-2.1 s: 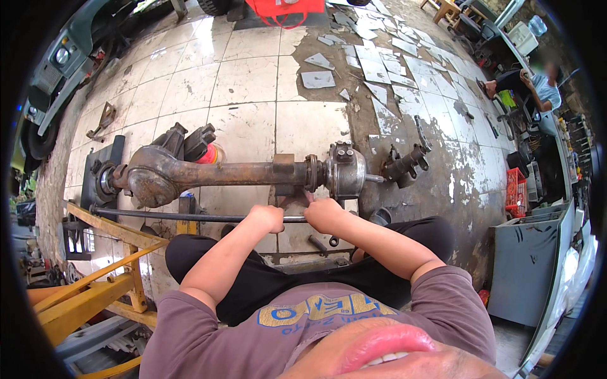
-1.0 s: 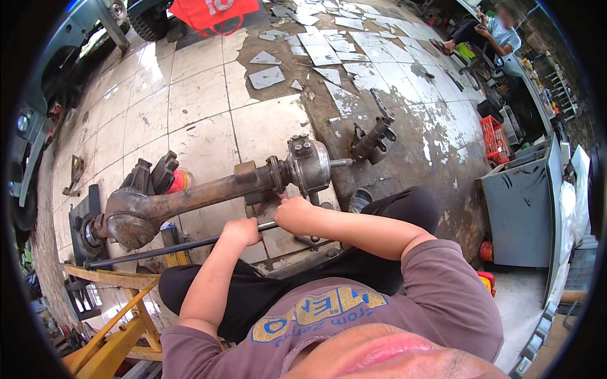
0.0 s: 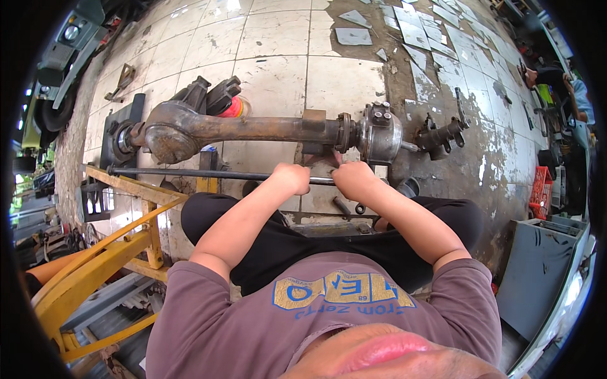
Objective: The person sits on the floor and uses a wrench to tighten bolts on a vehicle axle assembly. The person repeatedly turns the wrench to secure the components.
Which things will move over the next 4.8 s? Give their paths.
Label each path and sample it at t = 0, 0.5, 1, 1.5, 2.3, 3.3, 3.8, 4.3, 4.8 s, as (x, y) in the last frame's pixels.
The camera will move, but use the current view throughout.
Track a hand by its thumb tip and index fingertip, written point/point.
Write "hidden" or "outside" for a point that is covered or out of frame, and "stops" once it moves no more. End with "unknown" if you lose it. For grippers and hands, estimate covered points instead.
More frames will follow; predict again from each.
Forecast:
worn sandpaper strip: (352, 156) (351, 156) (350, 155) (351, 156) (352, 155) (354, 154) (353, 154) (353, 153) (341, 146)
left hand: (305, 189)/(300, 179) (305, 188)/(301, 180) (303, 187)/(301, 181) (304, 188)/(301, 179) (303, 188)/(300, 180) (303, 188)/(298, 177) (302, 188)/(297, 178) (302, 189)/(299, 176) (340, 147)/(332, 135)
right hand: (348, 186)/(347, 184) (348, 184)/(346, 182) (349, 184)/(347, 181) (349, 183)/(348, 182) (347, 184)/(345, 185) (343, 185)/(342, 183) (342, 185)/(342, 184) (345, 182)/(342, 180) (344, 157)/(346, 149)

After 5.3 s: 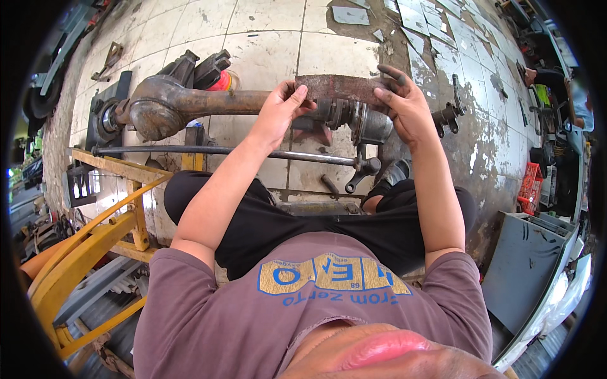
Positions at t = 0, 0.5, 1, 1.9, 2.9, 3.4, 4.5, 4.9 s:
worn sandpaper strip: (340, 90) (360, 106) (339, 112) (345, 133) stops
left hand: (302, 85)/(306, 91) (327, 119)/(333, 119) (321, 158)/(309, 144) (307, 168)/(298, 155) stops
right hand: (379, 88)/(378, 72) (373, 91)/(366, 79) (342, 127)/(347, 101) (337, 164)/(339, 164) (334, 167)/(334, 164) (335, 164)/(336, 163) (340, 163)/(339, 162) (341, 165)/(342, 164)

